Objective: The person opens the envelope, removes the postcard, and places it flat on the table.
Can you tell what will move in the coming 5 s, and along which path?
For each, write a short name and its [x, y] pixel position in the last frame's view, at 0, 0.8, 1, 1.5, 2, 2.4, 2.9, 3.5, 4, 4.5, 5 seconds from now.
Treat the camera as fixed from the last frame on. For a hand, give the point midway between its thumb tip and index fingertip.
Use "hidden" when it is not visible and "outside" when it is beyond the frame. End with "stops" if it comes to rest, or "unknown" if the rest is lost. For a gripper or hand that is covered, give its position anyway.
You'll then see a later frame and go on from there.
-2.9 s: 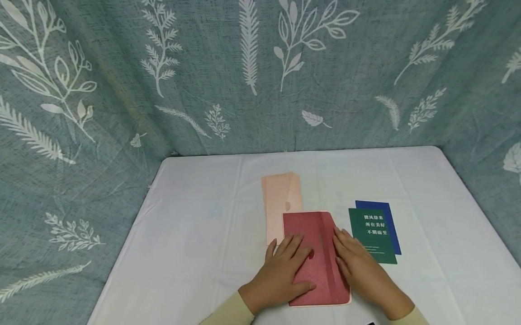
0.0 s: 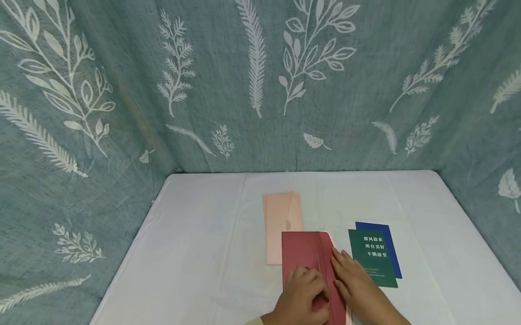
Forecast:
green postcard with white text: hidden hidden hidden hidden hidden hidden hidden [324, 272] [333, 258] [341, 250] [366, 243]
right hand: [318, 264] [318, 254] [317, 248] [320, 250] [310, 251] [304, 255] [306, 256] [321, 245] [338, 235] [352, 230] [378, 227]

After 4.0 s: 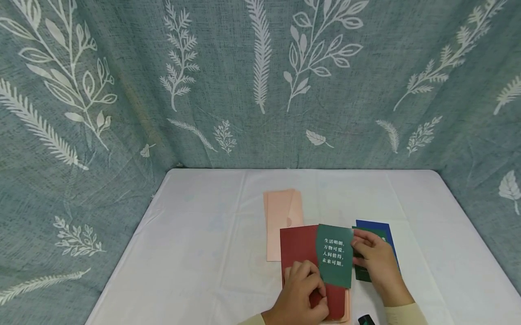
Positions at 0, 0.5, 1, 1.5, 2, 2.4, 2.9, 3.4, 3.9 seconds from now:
green postcard with white text: [335, 255] [343, 248] [367, 241] [384, 248] stops
left hand: [311, 293] [310, 293] [308, 291] [309, 293] [309, 293] [310, 292] [312, 293] [314, 293] [293, 246]
right hand: [339, 233] [353, 228] [378, 225] [394, 228] [396, 229] [358, 227] [315, 261] stops

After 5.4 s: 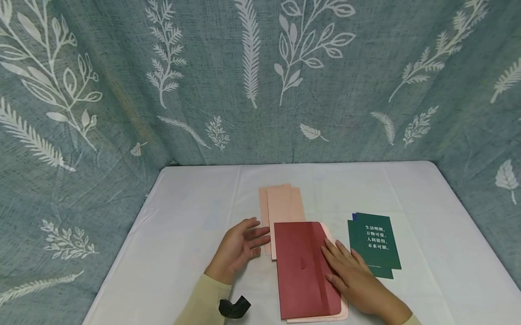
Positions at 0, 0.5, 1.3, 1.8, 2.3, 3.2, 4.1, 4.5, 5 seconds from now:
pink envelope: [283, 218] [284, 217] [281, 217] [266, 211] [247, 200] [271, 210] [302, 261] stops
left hand: [248, 218] [261, 223] [262, 228] [242, 219] [226, 213] [243, 222] [273, 265] [268, 259] [287, 259]

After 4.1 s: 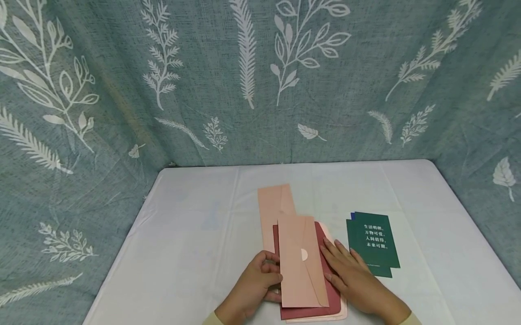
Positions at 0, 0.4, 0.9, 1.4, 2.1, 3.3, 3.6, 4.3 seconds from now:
left hand: [272, 265] [267, 260] [286, 259] [289, 269] [288, 270] unknown
right hand: [308, 256] [308, 256] [308, 257] [308, 256] [297, 264] [295, 266] [299, 263] [314, 252]

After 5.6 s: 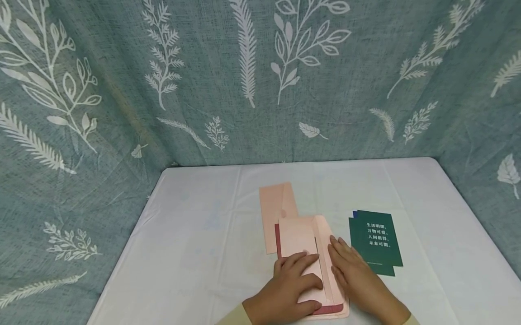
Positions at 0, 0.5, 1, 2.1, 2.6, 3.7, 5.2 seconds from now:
left hand: [309, 291] [312, 291] [309, 290] [314, 279] [310, 278] stops
right hand: [316, 254] [316, 253] [316, 253] [317, 253] [317, 253] [317, 230] [302, 242]

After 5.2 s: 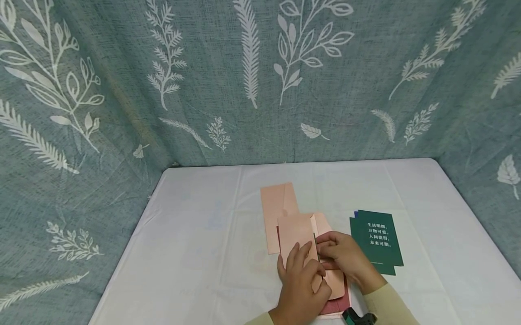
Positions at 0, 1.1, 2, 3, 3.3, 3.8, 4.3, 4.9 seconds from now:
green postcard with white text: hidden [327, 252] [340, 241] [370, 235] stops
right hand: [304, 242] [320, 231] [341, 221] [375, 216] [379, 216] [383, 211] [324, 240] [314, 258]

